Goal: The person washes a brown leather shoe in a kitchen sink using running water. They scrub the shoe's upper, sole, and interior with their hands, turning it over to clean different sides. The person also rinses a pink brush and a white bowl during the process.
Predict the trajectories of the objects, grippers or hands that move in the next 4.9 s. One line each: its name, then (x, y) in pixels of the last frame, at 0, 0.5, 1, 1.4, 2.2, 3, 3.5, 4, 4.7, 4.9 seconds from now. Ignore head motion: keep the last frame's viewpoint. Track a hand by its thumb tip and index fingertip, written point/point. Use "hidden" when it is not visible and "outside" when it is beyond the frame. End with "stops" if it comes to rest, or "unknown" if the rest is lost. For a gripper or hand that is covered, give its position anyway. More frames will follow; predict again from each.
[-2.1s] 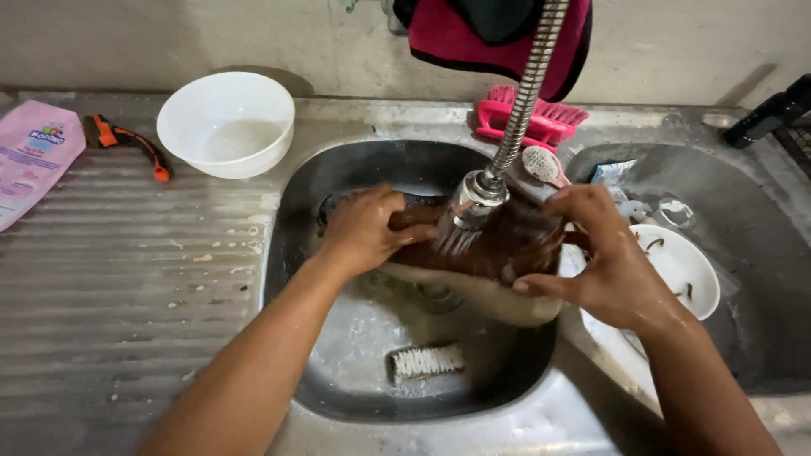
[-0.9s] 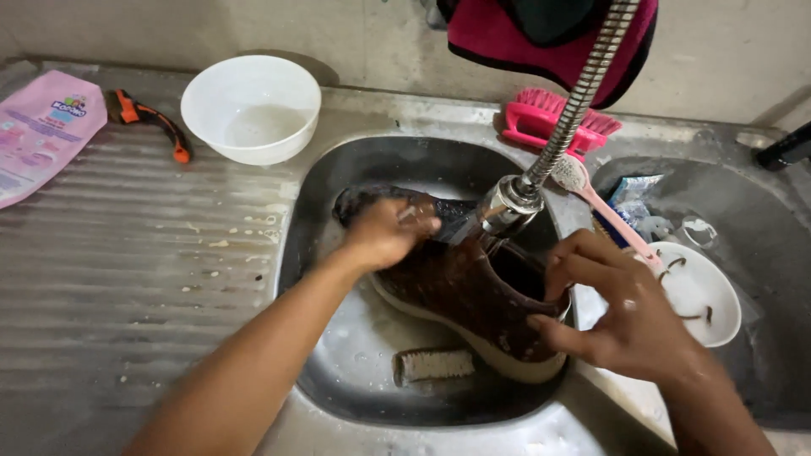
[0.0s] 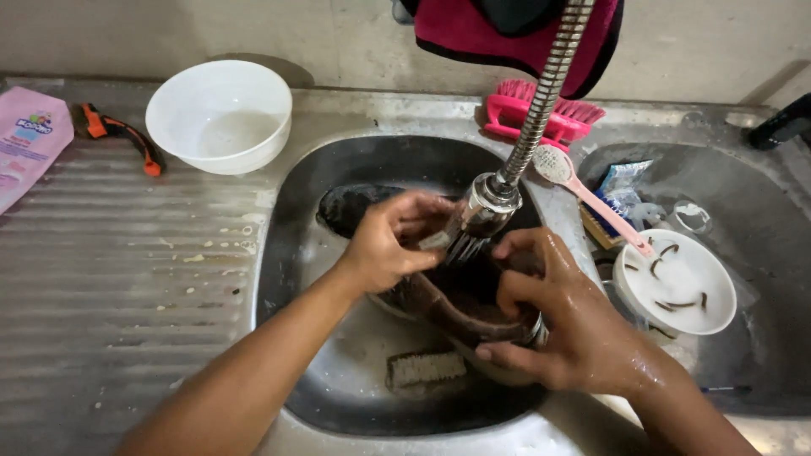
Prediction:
brown leather shoe with tan sole: (463, 298) (461, 303) (477, 289) (548, 245) (496, 252) (492, 254) (495, 253) stops
left hand: (447, 254)/(450, 210) (444, 266)/(444, 236) (437, 213)/(429, 203) (461, 233)/(455, 210) (406, 283)/(430, 241) (424, 285)/(422, 288) (416, 290)/(415, 229) (411, 296)/(413, 289) (433, 310)/(428, 270) (435, 302)/(433, 247)
right hand: (481, 355)/(517, 325) (481, 367)/(493, 304) (534, 318)/(569, 311) (647, 230)/(643, 216) (513, 255)/(578, 188) (517, 257)/(571, 189) (525, 258)/(573, 187) (528, 259)/(570, 189) stops

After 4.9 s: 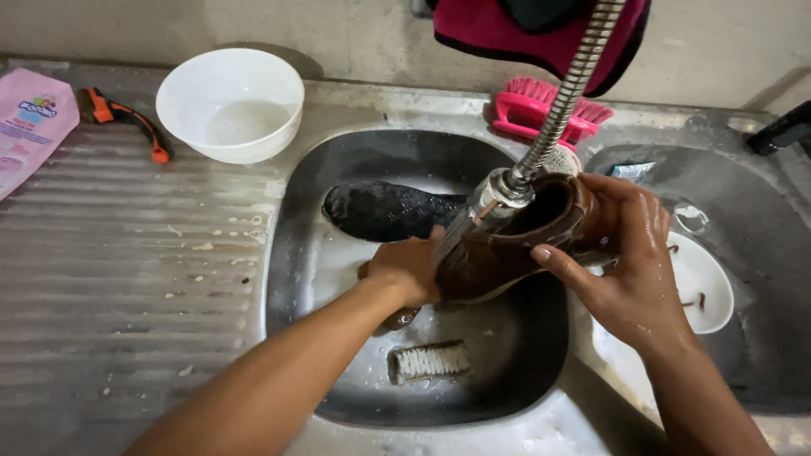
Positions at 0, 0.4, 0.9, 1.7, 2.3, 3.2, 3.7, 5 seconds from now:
left hand: (439, 296)/(437, 241) (426, 273)/(437, 256) (393, 305)/(421, 233) (411, 289)/(418, 247) (397, 294)/(410, 237) (410, 287)/(428, 232) (436, 301)/(441, 232) (393, 271)/(418, 220)

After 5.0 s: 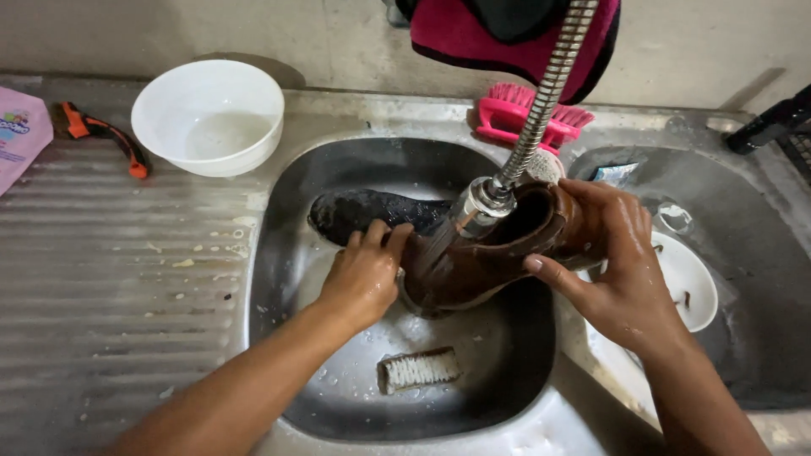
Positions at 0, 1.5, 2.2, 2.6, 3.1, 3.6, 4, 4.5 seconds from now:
left hand: (382, 279)/(406, 227) (422, 310)/(419, 241) (391, 284)/(405, 282) (403, 297)/(421, 247) (418, 259)/(418, 264) (396, 301)/(406, 250) (361, 294)/(376, 244) (376, 295)/(397, 265)

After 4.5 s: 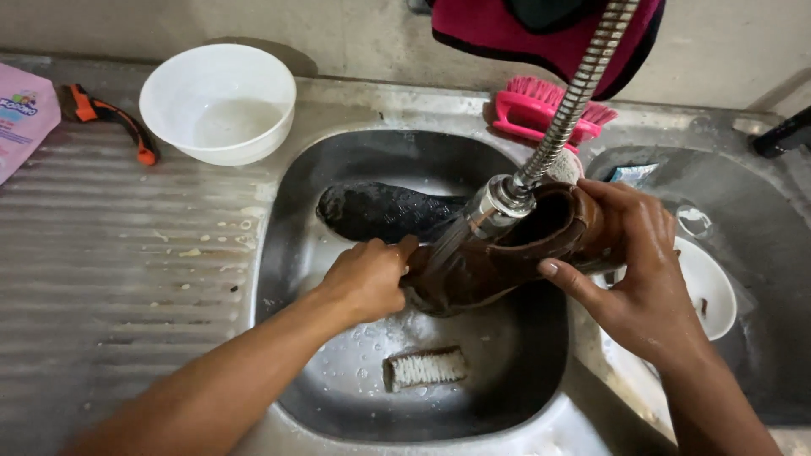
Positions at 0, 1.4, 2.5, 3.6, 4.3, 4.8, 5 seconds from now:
left hand: (384, 291)/(405, 261) (422, 295)/(414, 293) (418, 281)/(428, 282) (377, 287)/(386, 243) (411, 281)/(422, 268) (444, 294)/(436, 243) (451, 263)/(440, 260)
right hand: (548, 269)/(585, 190) (548, 270)/(585, 191) (548, 271)/(585, 191) (553, 270)/(587, 191) (553, 270)/(583, 191) (555, 256)/(586, 193) (532, 250)/(583, 202)

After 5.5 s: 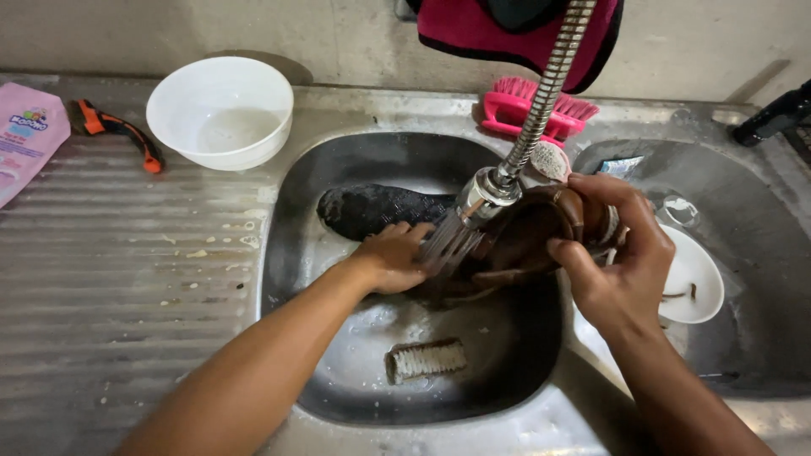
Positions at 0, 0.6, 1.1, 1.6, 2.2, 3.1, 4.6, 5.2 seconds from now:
brown leather shoe with tan sole: (507, 247) (514, 245) (413, 226) (397, 247) (395, 251) (385, 273) (402, 279) (401, 259)
left hand: (445, 262)/(434, 234) (451, 236)/(436, 243) (393, 196)/(360, 185) (384, 210)/(330, 175) (391, 206)/(350, 180) (374, 265)/(340, 218) (330, 215)/(343, 227) (340, 209)/(318, 173)
right hand: (563, 246)/(575, 189) (621, 209)/(629, 176) (536, 243)/(545, 199) (476, 291)/(484, 252) (446, 314)/(436, 304) (408, 285)/(417, 258) (469, 279)/(450, 273) (387, 275)/(389, 260)

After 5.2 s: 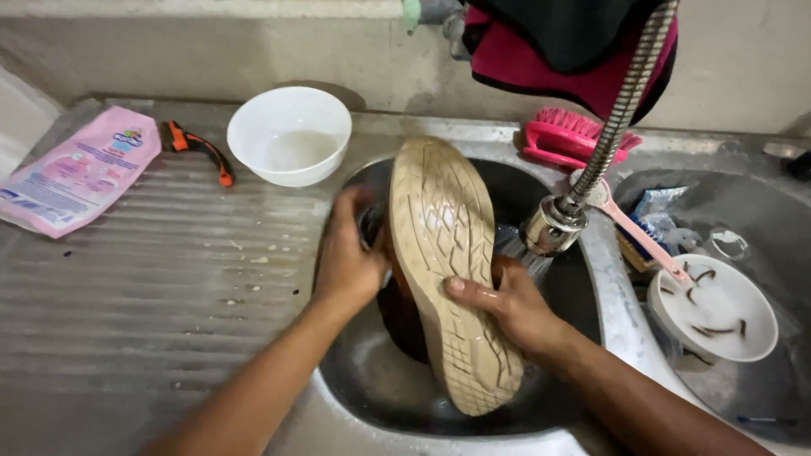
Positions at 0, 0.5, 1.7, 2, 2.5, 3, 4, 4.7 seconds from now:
brown leather shoe with tan sole: (446, 272) (457, 269) (442, 206) (433, 193) (421, 218) (419, 226) (414, 172) (396, 208)
left hand: (390, 223)/(371, 189) (458, 271)/(455, 244) (443, 240)/(386, 196) (442, 229)/(386, 210) (440, 249)/(423, 209) (429, 254)/(424, 223) (428, 214)/(387, 192) (408, 232)/(382, 207)
right hand: (434, 286)/(433, 273) (446, 272)/(454, 264) (419, 185)/(431, 202) (409, 165)/(424, 195) (406, 175)/(414, 210) (397, 180)/(401, 222) (413, 207)/(457, 201) (400, 215)/(426, 224)

